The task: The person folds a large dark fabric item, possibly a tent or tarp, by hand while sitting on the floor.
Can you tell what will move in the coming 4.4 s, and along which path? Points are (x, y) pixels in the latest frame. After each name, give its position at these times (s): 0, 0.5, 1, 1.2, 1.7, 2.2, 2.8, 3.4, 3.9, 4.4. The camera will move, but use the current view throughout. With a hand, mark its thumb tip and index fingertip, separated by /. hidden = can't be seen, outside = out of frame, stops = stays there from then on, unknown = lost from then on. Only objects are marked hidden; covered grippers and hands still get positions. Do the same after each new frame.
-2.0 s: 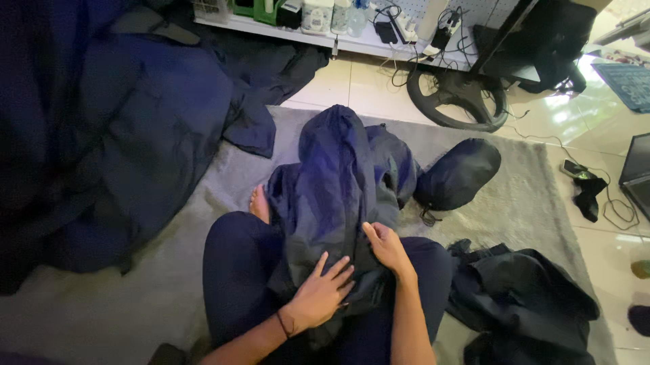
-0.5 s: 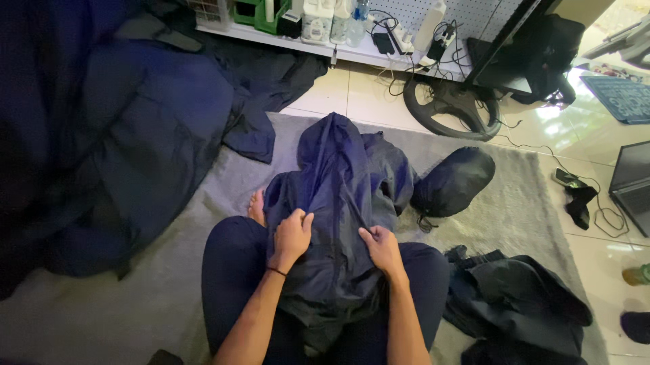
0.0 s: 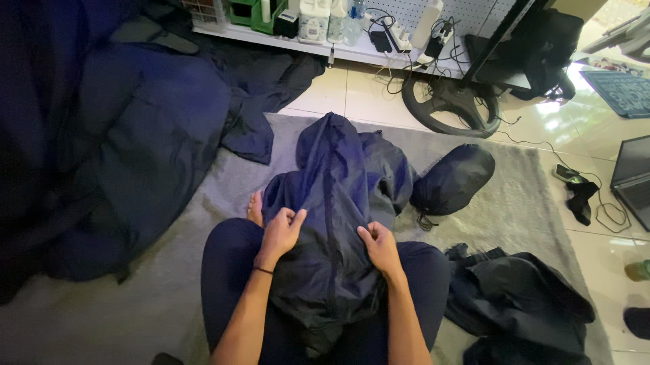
left hand: (304, 211)/(295, 217) (300, 221)/(305, 221) (306, 226)/(304, 223) (303, 224)/(302, 222) (296, 231)/(294, 226) (303, 213)/(300, 218) (306, 235)/(298, 222) (358, 249)/(360, 221) (353, 309)/(364, 281) (354, 311)/(358, 298)
right hand: (362, 229)/(366, 238) (367, 253)/(380, 250) (364, 243)/(362, 238) (365, 241)/(367, 241) (372, 244)/(373, 241) (376, 218)/(371, 227) (376, 231)/(384, 234) (368, 238)/(371, 235) (318, 220)/(322, 201) (380, 200)/(384, 199)

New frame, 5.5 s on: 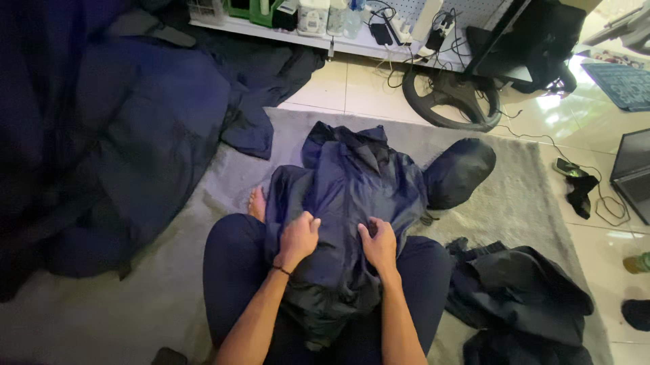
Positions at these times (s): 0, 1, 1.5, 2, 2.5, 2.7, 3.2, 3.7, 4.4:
left hand: (317, 220)/(312, 226) (305, 212)/(293, 226) (299, 215)/(292, 219) (296, 208)/(293, 214) (292, 207)/(288, 210) (293, 206)/(285, 208) (302, 213)/(289, 209) (290, 205)/(283, 201) (283, 203)/(276, 202)
right hand: (360, 226)/(370, 221) (378, 228)/(386, 234) (373, 226)/(381, 233) (381, 219)/(382, 227) (382, 218)/(382, 224) (383, 219)/(381, 225) (372, 223)/(371, 228) (377, 223)/(377, 222) (383, 219)/(380, 222)

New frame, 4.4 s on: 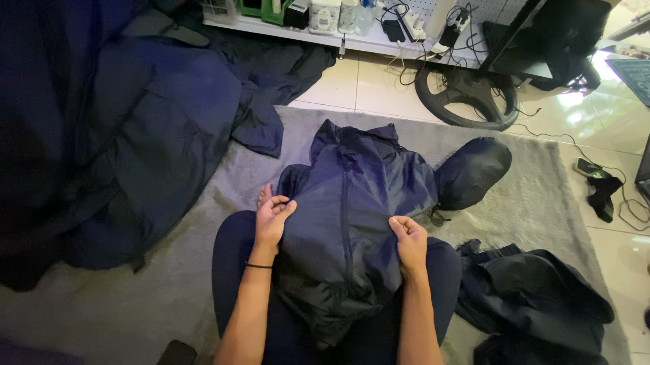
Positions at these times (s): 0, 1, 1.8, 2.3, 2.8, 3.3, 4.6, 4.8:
left hand: (292, 201)/(285, 200) (291, 201)/(286, 200) (304, 209)/(295, 202) (301, 208)/(296, 202) (303, 209)/(301, 202) (309, 220)/(304, 200) (300, 227)/(307, 198) (292, 227)/(300, 198)

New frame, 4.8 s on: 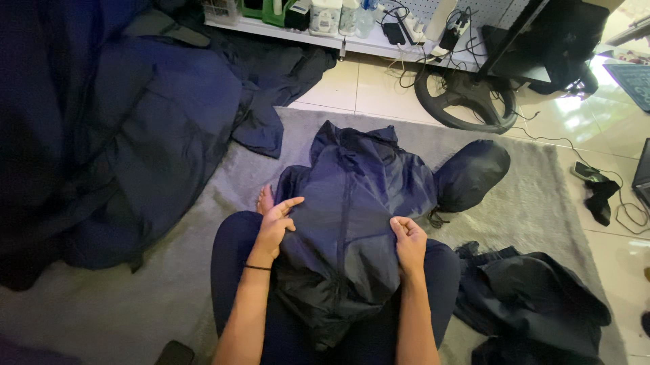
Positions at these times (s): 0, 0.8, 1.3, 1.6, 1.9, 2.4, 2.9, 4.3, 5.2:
left hand: (293, 229)/(301, 199) (291, 228)/(298, 196) (297, 220)/(299, 200) (344, 232)/(335, 221) (357, 274)/(371, 245) (354, 307)/(360, 282) (339, 214)/(325, 208) (341, 236)/(339, 231) (334, 229)/(331, 225)
right hand: (393, 220)/(391, 222) (392, 219)/(390, 222) (386, 220)/(384, 224) (369, 225)/(369, 228) (392, 222)/(392, 225) (359, 232)/(371, 223) (376, 225)/(375, 226) (371, 231)/(372, 235) (361, 231)/(364, 230)

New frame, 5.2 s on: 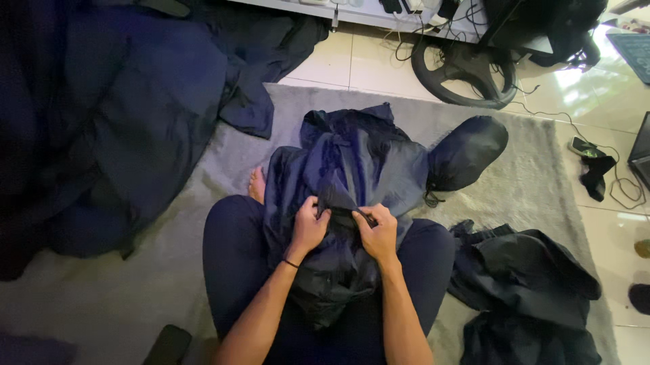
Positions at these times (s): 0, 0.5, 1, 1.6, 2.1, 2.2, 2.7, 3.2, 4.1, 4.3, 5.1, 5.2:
left hand: (328, 211)/(324, 207) (329, 204)/(325, 208) (324, 199)/(324, 203) (323, 202)/(318, 200) (336, 204)/(328, 215) (341, 209)/(330, 215) (346, 222)/(334, 219) (341, 213)/(326, 212) (338, 192)/(321, 181) (334, 193)/(323, 188) (285, 190)/(277, 171) (289, 189)/(285, 172)
right hand: (355, 213)/(359, 212) (360, 209)/(360, 219) (358, 211)/(360, 210) (355, 213)/(357, 213) (363, 223)/(363, 219) (360, 224)/(360, 221) (348, 193)/(362, 191) (368, 187)/(368, 190) (363, 188)/(363, 190) (360, 193)/(361, 192) (381, 185)/(378, 189) (384, 185)/(381, 191)

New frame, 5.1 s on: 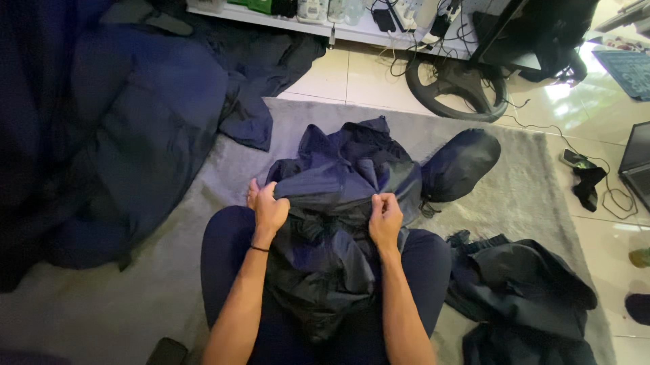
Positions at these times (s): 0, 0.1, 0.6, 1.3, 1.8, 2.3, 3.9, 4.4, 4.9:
dark navy nylon fabric cover: (333, 213) (332, 212) (330, 214) (340, 215) (339, 260) (338, 274) (323, 183) (322, 168) (322, 179)
left hand: (285, 202)/(277, 183) (288, 201)/(284, 184) (299, 187)/(291, 178) (323, 226)/(312, 222) (298, 277)/(297, 268) (239, 337)/(244, 330) (331, 264)/(329, 206) (248, 156)/(235, 124) (299, 206)/(293, 213)
right hand: (378, 196)/(376, 201) (381, 196)/(379, 203) (340, 209)/(345, 216) (367, 183)/(389, 163) (369, 270)/(365, 271) (373, 195)/(388, 185) (343, 235)/(334, 225) (359, 230)/(356, 230) (356, 245)/(353, 249)

